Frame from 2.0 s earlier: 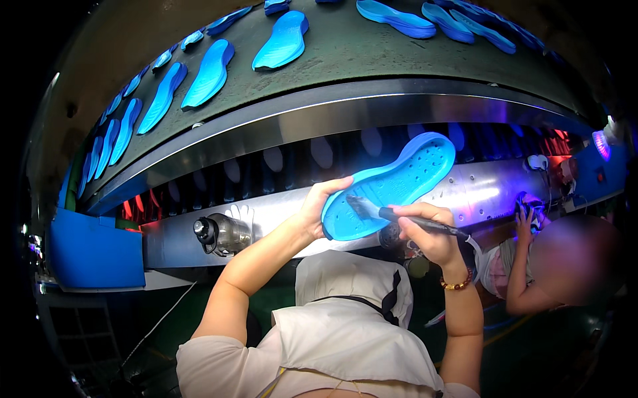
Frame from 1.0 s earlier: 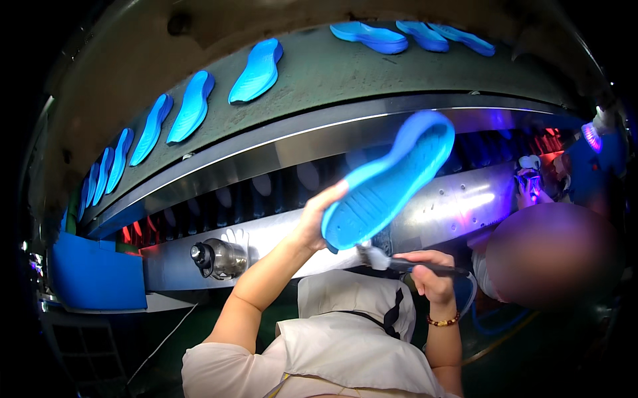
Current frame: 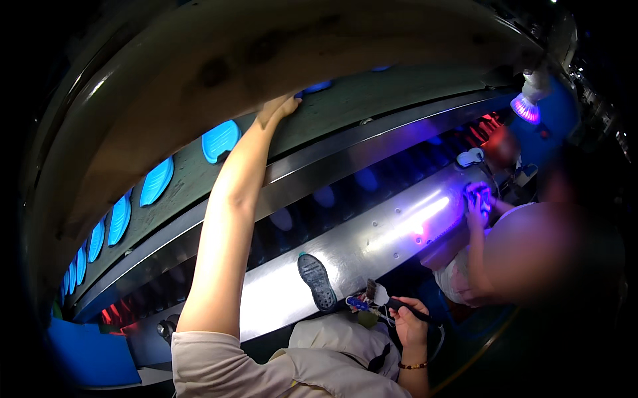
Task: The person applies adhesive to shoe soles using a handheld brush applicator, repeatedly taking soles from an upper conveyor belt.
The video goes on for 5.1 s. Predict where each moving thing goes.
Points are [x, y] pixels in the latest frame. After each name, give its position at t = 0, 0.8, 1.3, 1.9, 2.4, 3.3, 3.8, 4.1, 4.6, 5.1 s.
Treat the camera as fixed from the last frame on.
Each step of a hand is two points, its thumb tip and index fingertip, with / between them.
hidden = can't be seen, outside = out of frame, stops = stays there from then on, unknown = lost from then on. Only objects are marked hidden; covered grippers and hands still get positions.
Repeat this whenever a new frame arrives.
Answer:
black-handled adhesive brush: [401, 305] [384, 278] [322, 278] [285, 331] [278, 308] [290, 302] [290, 325] [273, 313] [286, 340] [310, 342]
blue shoe sole: [315, 88] [264, 195] [287, 305] [257, 289] [259, 293] [222, 265] [212, 260] [224, 243] [269, 272] [267, 306]
left hand: [300, 99]/[292, 84] [232, 230]/[223, 216] [254, 295]/[303, 294] [220, 282]/[262, 271] [215, 280]/[263, 269] [181, 269]/[228, 244] [170, 264]/[219, 239] [196, 283]/[238, 256] [222, 278]/[257, 276] [234, 299]/[263, 299]
right hand: [401, 309]/[402, 298] [386, 278]/[382, 269] [325, 279]/[319, 267] [276, 332]/[272, 325] [274, 317]/[266, 307] [287, 306]/[278, 298] [294, 332]/[283, 321] [274, 320]/[267, 308] [286, 346]/[272, 338] [313, 347]/[298, 346]

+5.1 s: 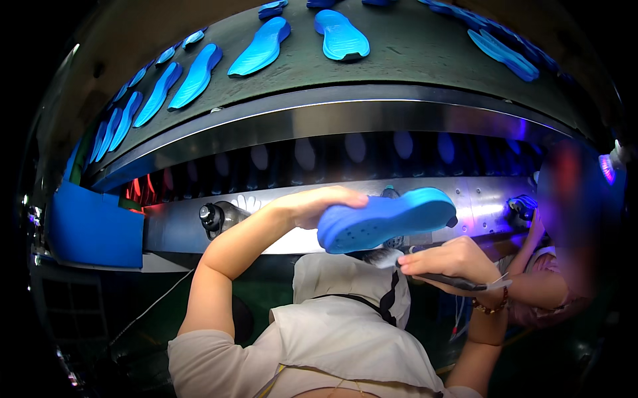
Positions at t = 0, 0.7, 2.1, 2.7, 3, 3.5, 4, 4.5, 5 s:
black-handled adhesive brush: [424, 271] [426, 266] [400, 233] [396, 253] [383, 294] [408, 277] [429, 248] [455, 196] [455, 244]
blue shoe sole: [387, 219] [347, 187] [354, 143] [358, 128] [375, 143] [388, 225] [370, 221] [384, 211] [409, 51]
left hand: [365, 198]/[378, 212] [295, 153]/[350, 163] [310, 164]/[360, 154] [301, 150]/[350, 134] [320, 140]/[360, 144] [375, 201]/[382, 211] [360, 197]/[374, 205] [357, 194]/[376, 199] [369, 40]/[400, 41]
right hand: [420, 277]/[411, 272] [420, 271]/[420, 257] [396, 242]/[397, 226] [392, 259]/[386, 246] [378, 298]/[374, 290] [406, 281]/[392, 277] [423, 254]/[417, 243] [450, 192]/[448, 185] [460, 246]/[452, 236]

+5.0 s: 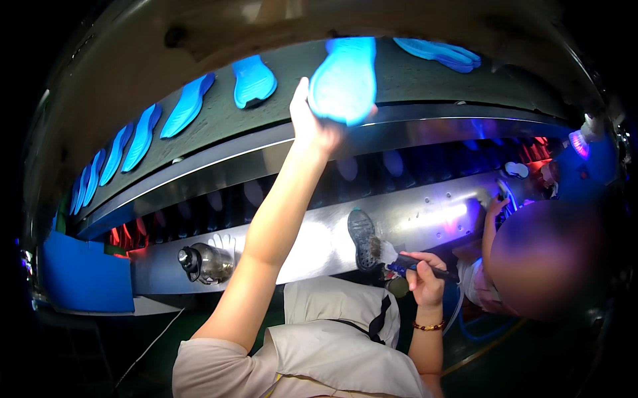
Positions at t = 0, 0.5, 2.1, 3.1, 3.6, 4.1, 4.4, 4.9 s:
black-handled adhesive brush: [414, 264] [432, 265] [390, 216] [374, 240] [370, 269] [380, 284] [387, 268] [376, 266]
blue shoe sole: [344, 80] [281, 82] stops
blue shoe sole: [439, 55] hidden [347, 252] [333, 246] [303, 212] [290, 198] [292, 191] [347, 192]
left hand: [300, 78]/[334, 71] [473, 86]/[457, 64] [310, 222]/[371, 231] [292, 216]/[351, 218] [253, 204]/[326, 189] [235, 191]/[309, 169] [235, 181]/[314, 165] [299, 206]/[341, 201]
right hand: [419, 265]/[410, 256] [441, 272]/[433, 268] [389, 216]/[385, 206] [369, 246]/[363, 232] [361, 278]/[356, 266] [374, 291]/[371, 280] [378, 279]/[375, 266] [368, 278]/[363, 262]

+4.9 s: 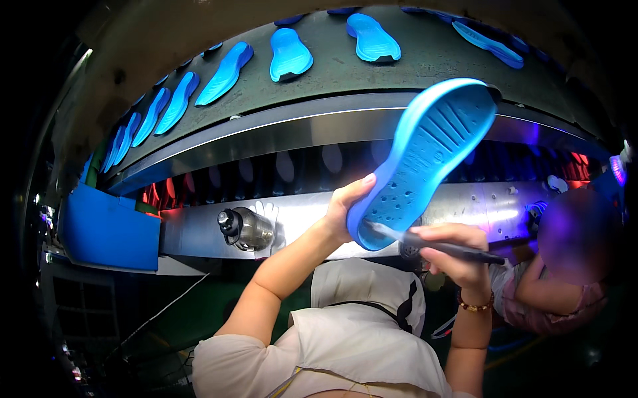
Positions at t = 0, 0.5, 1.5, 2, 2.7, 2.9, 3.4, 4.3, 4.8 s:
black-handled adhesive brush: [434, 245] [451, 266] [421, 265] [443, 236] [436, 238] [423, 248] [425, 275] [471, 236] [484, 236]
blue shoe sole: [421, 162] [407, 225] [375, 208] [366, 191] [378, 139] [382, 134] [404, 140] [413, 209] [438, 169]
left hand: [367, 171]/[406, 175] [391, 203]/[401, 216] [337, 174]/[389, 175] [314, 153]/[382, 149] [349, 154]/[383, 144] [347, 145]/[386, 136] [359, 136]/[396, 134] [403, 185]/[414, 198] [417, 150]/[436, 158]
right hand: [424, 255]/[421, 239] [442, 273]/[435, 264] [407, 262]/[406, 252] [430, 244]/[429, 227] [432, 246]/[431, 230] [416, 253]/[414, 237] [419, 281]/[417, 272] [461, 244]/[450, 233] [487, 237]/[480, 227]

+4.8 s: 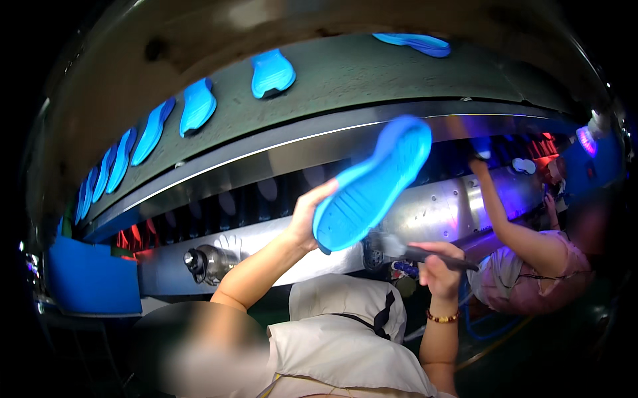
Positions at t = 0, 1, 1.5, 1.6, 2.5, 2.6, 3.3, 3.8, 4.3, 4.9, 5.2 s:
black-handled adhesive brush: [427, 256] [442, 235] [431, 216] [432, 215] [451, 245] [436, 245] [364, 249] [380, 259] [390, 258] [390, 247] [387, 269]
blue shoe sole: [373, 186] hidden hidden hidden [319, 65] stops
blue shoe sole: [415, 43] hidden hidden hidden [370, 178] [365, 222] [349, 245] [350, 243] [323, 211] [321, 175] [348, 181]
left hand: [335, 178]/[365, 179] [476, 82]/[470, 71] [430, 61]/[423, 52] [425, 62]/[419, 53] [327, 209]/[370, 197] [350, 217]/[379, 214] [316, 219]/[360, 217] [309, 207]/[367, 211] [276, 194]/[352, 186] [278, 200]/[351, 183] [311, 204]/[352, 192]
right hand: [429, 257]/[421, 246] [446, 235]/[442, 230] [435, 216]/[431, 211] [433, 214]/[430, 209] [457, 253]/[456, 235] [441, 252]/[438, 236] [358, 248]/[358, 240] [369, 266]/[365, 254] [382, 264]/[378, 248] [393, 253]/[386, 237] [385, 274]/[379, 259]

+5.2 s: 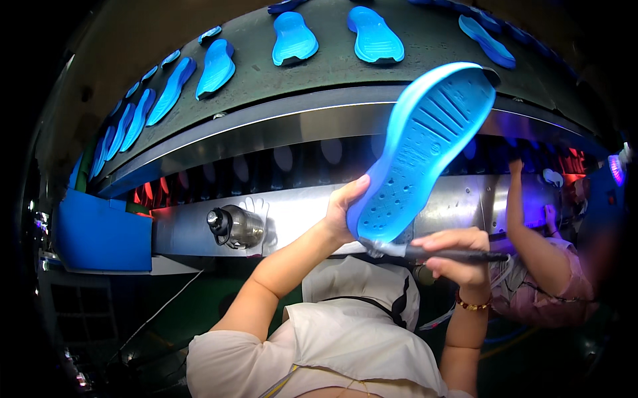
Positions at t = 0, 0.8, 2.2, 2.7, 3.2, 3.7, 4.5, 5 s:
black-handled adhesive brush: [431, 253] [451, 263] [438, 265] [445, 246] [449, 247] [447, 252] [444, 271] [453, 244]
blue shoe sole: [421, 152] [396, 217] [375, 170] [393, 157] [435, 157] [435, 144] [426, 230] [427, 216]
left hand: [365, 174]/[405, 169] [374, 182]/[388, 205] [336, 140]/[388, 138] [356, 124]/[403, 122] [395, 171]/[431, 167] [389, 153]/[423, 151] [424, 207]/[419, 220] [405, 195]/[423, 209]
right hand: [428, 258]/[425, 241] [443, 271]/[437, 261] [413, 277]/[408, 265] [429, 253]/[431, 237] [444, 250]/[445, 235] [445, 253]/[446, 238] [443, 272]/[436, 267] [451, 251]/[445, 238]

